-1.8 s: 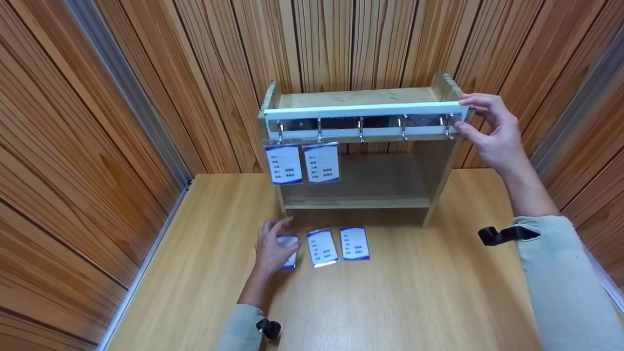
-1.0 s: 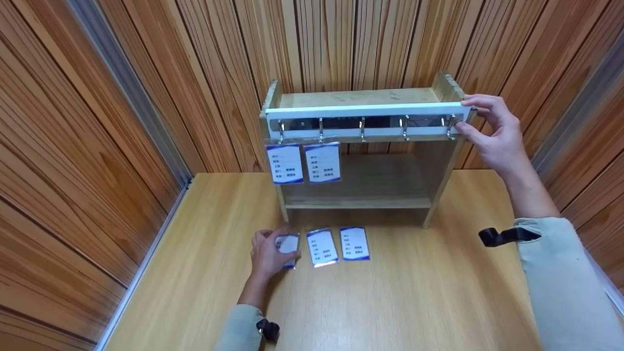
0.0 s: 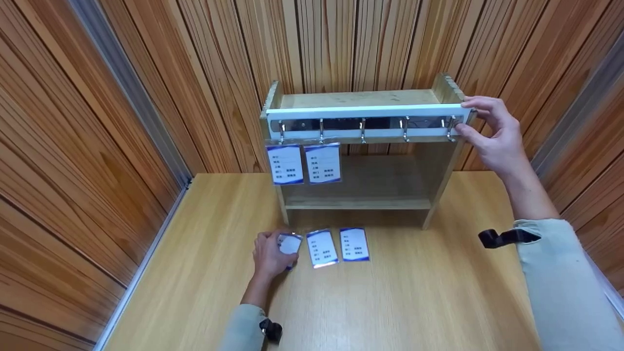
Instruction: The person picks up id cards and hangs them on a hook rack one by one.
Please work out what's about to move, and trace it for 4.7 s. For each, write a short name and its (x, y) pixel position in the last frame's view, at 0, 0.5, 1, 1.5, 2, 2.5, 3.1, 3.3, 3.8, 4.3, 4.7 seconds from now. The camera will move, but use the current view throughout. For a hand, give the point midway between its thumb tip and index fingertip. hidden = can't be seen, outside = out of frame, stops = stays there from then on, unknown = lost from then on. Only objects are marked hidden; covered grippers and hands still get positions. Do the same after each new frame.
white and blue ID card: (287, 249) (284, 247) (283, 246) (284, 243) (290, 236) (300, 229) (311, 221) (317, 219) (330, 212) (346, 198) (355, 188)
left hand: (299, 243) (294, 243) (293, 241) (294, 239) (299, 233) (306, 224) (318, 216) (323, 215) (335, 207) (351, 193) (360, 182)

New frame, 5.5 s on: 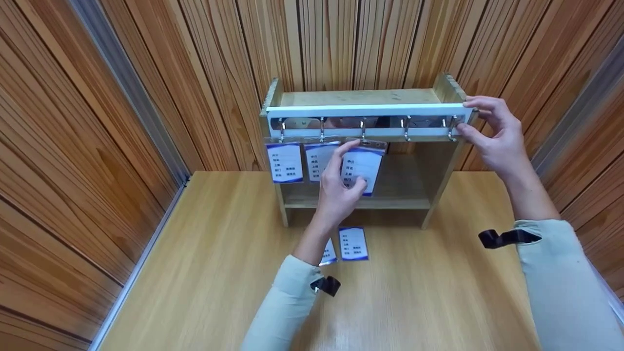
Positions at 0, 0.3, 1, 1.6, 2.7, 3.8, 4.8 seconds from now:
left hand: (366, 159) (366, 157) (365, 156) (365, 155) (363, 158) (362, 183) (351, 204)

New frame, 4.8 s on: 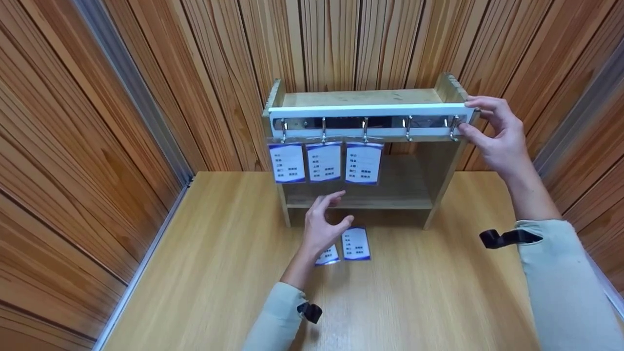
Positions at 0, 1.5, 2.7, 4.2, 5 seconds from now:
left hand: (353, 204) (333, 232) (333, 241) (331, 245) (332, 239)

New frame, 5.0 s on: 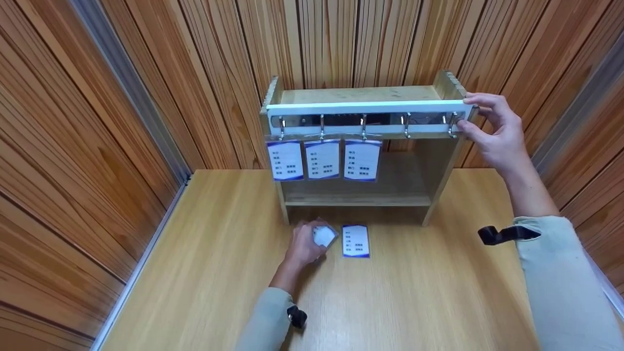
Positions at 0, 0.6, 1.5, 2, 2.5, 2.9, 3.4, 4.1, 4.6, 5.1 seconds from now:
white and blue ID card: (322, 239) (323, 235) (340, 230) (355, 222) (371, 215) (382, 210) (392, 195) (400, 175) (402, 168) (404, 165)
left hand: (330, 237) (332, 233) (350, 227) (364, 222) (380, 215) (390, 206) (398, 191) (407, 168) (408, 159) (411, 154)

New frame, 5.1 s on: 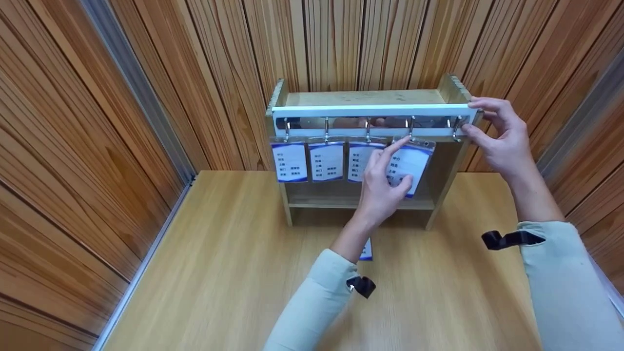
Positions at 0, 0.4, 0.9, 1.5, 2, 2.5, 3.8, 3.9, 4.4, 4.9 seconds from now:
left hand: (415, 157) (414, 156) (415, 156) (412, 156) (405, 166) (405, 171) (403, 193) (402, 195) (393, 209) (379, 218)

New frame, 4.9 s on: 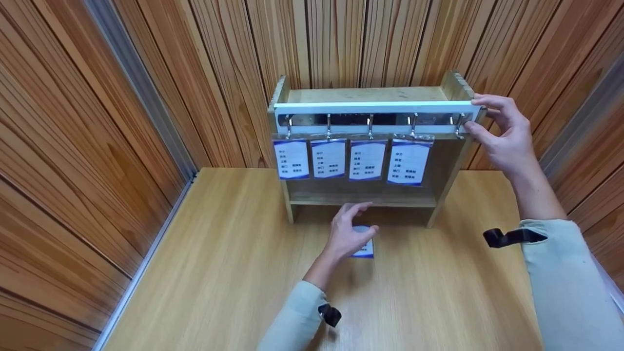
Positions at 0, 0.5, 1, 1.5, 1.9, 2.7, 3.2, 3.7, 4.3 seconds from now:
left hand: (380, 215) (376, 222) (375, 228) (373, 231) (372, 233) (369, 238) (370, 240) (368, 237) (367, 234)

